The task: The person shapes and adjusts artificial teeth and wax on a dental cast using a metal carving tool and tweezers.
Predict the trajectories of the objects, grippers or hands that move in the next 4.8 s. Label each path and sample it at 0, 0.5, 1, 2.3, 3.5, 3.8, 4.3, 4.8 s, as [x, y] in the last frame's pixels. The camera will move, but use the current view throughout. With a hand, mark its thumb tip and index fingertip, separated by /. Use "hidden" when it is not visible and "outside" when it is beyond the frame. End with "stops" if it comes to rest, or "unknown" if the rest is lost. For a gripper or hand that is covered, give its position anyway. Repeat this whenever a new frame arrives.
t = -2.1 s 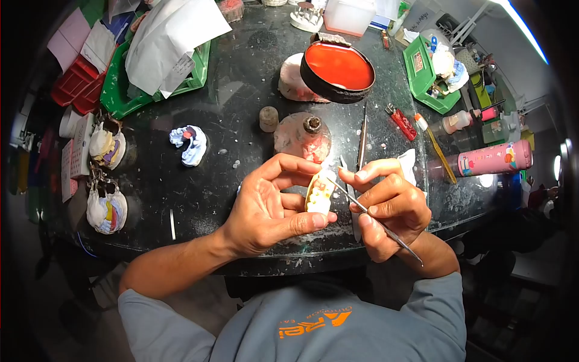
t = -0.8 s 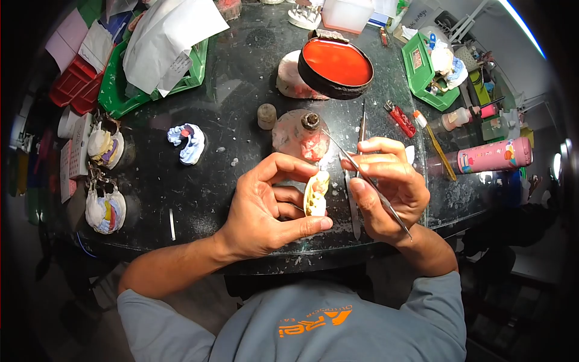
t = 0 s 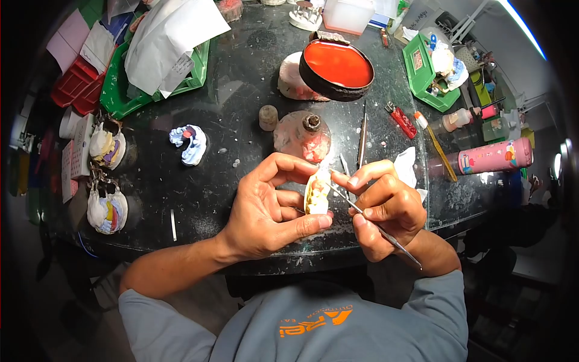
yellow dental cast with pink wax: [317, 194] [317, 194] [317, 195] [319, 194] [305, 205] [307, 203] stops
thin double-ended metal wax carver: [374, 224] [375, 227] [374, 227] [376, 226] [379, 230] [380, 236] stops
left hand: [325, 220]/[314, 169] [322, 223]/[314, 169] [324, 223]/[313, 172] [318, 214]/[316, 166] [313, 222]/[295, 188] [319, 220]/[297, 189] [320, 222]/[300, 188] [319, 223]/[302, 184]
right hand: [358, 212]/[369, 215] [352, 212]/[369, 217] [353, 212]/[370, 217] [352, 210]/[370, 214] [352, 217]/[369, 221] [352, 219]/[370, 221] [351, 222]/[365, 224] [357, 224]/[369, 222]

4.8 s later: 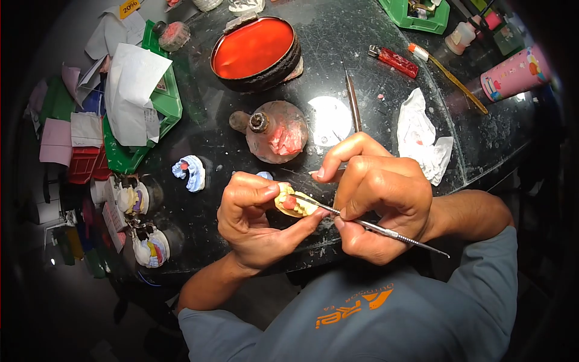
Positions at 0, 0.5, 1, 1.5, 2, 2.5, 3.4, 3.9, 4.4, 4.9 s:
yellow dental cast with pink wax: [294, 201] [299, 196] [302, 199] [301, 199] [301, 199] [305, 196] [303, 195] stops
thin double-ended metal wax carver: [373, 226] [375, 215] [380, 215] [376, 217] [376, 218] [377, 221] [374, 216] [323, 157] [365, 209] [368, 217]
left hand: [319, 216]/[272, 189] [311, 225]/[281, 161] [296, 224]/[302, 158] [292, 218]/[304, 161] [293, 220]/[303, 161] [309, 227]/[302, 162] [311, 225]/[303, 163] [311, 226]/[303, 167] [310, 226]/[301, 164] [310, 226]/[300, 161]
right hand: [346, 216]/[355, 214] [355, 206]/[367, 205] [349, 203]/[368, 204] [347, 202]/[369, 206] [349, 206]/[369, 209] [355, 209]/[368, 212] [338, 199]/[346, 199] [316, 179]/[310, 142] [347, 202]/[341, 201] [345, 208]/[353, 208]

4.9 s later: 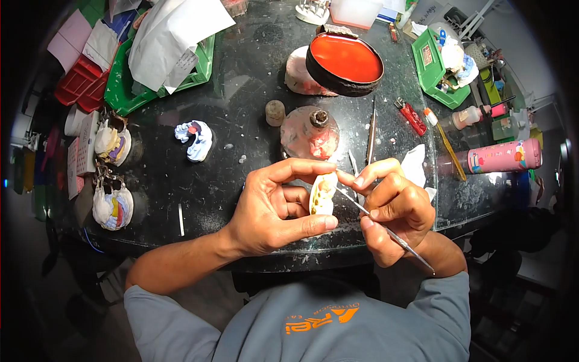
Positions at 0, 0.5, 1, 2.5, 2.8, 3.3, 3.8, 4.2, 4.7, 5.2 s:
thin double-ended metal wax carver: [385, 227] [382, 231] [381, 231] [375, 236] stops
right hand: [364, 217]/[377, 217] [362, 218]/[372, 219] [362, 218]/[371, 219] [356, 226]/[364, 226] [354, 229]/[363, 228] stops

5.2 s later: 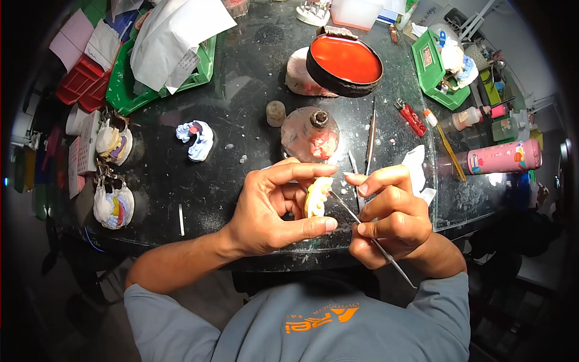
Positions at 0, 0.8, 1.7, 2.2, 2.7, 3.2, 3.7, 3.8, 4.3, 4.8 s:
thin double-ended metal wax carver: [374, 239] [384, 227] [388, 222] [390, 224] [395, 225] [396, 227] [379, 178] [378, 177] [372, 174] [390, 228]
left hand: [325, 228]/[333, 172] [327, 216]/[331, 164] [305, 181]/[335, 173] [326, 226]/[332, 167] [329, 228]/[320, 177] [335, 221]/[320, 173] [327, 225]/[316, 164] [330, 225]/[320, 163] [333, 224]/[319, 170] [330, 215]/[310, 181]
right hand: [352, 231]/[363, 229] [363, 215]/[377, 213] [364, 209]/[380, 207] [371, 211]/[383, 210] [366, 213]/[382, 215] [367, 209]/[382, 213] [360, 190]/[369, 154] [361, 189]/[368, 151] [359, 188]/[361, 153] [360, 217]/[372, 215]

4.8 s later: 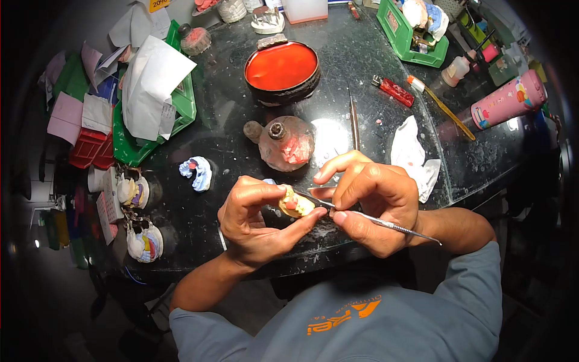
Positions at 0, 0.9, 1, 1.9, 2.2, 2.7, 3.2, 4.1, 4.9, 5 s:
thin double-ended metal wax carver: [369, 218] [370, 227] [370, 227] [369, 229] [367, 232] [364, 234] [368, 228] [378, 212] [373, 219] [374, 219]
left hand: [318, 214]/[280, 190] [317, 212]/[288, 195] [318, 212]/[289, 195] [312, 213]/[284, 196] [312, 213]/[285, 197] [319, 212]/[289, 197] [322, 219]/[286, 189] [281, 219]/[313, 171] [265, 197]/[319, 177] [266, 199]/[320, 179]
right hand: [335, 213]/[345, 209] [342, 219]/[355, 219] [343, 219]/[354, 219] [347, 222]/[357, 220] [342, 223]/[354, 221] [344, 227]/[350, 225] [348, 220]/[353, 219] [353, 205]/[359, 198] [348, 211]/[356, 204] [349, 212]/[356, 205]

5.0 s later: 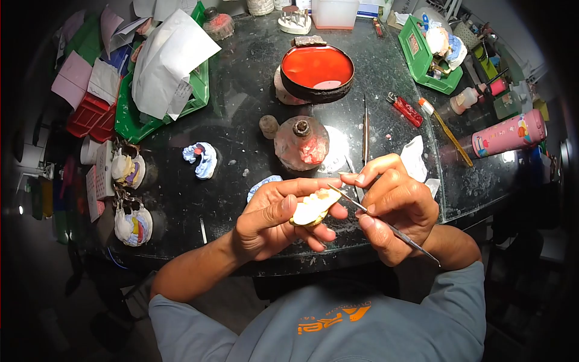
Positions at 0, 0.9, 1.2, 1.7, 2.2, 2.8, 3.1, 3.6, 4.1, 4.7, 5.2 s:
thin double-ended metal wax carver: [386, 224] [386, 228] [387, 224] [375, 174] [372, 164] [353, 150] [355, 150] [360, 159] [364, 168] stops
flat steel scalpel: hidden hidden hidden [361, 207] [361, 207] [361, 207] [361, 207] [350, 217] [418, 135] [403, 175] [384, 192]
wooden-handled wax knife: [366, 135] [366, 135] [366, 135] [366, 135] [363, 116] [368, 124] [370, 128] [357, 134] stops
left hand: [290, 193]/[333, 182] [298, 200]/[334, 179] [311, 216]/[332, 175] [333, 234]/[322, 185] [329, 230]/[322, 185] [329, 235]/[329, 190] [328, 234]/[330, 191] [332, 226]/[330, 184] [332, 233]/[332, 194] [322, 222]/[328, 171] [325, 228]/[321, 176]
right hand: [363, 216]/[373, 210] [364, 215]/[379, 216] [364, 210]/[380, 210] [365, 162]/[365, 156] [371, 156]/[363, 148] [368, 195]/[360, 191] [373, 202]/[358, 200] [373, 207]/[372, 205] [414, 168]/[410, 147] [386, 183]/[395, 170] [365, 194]/[359, 192]

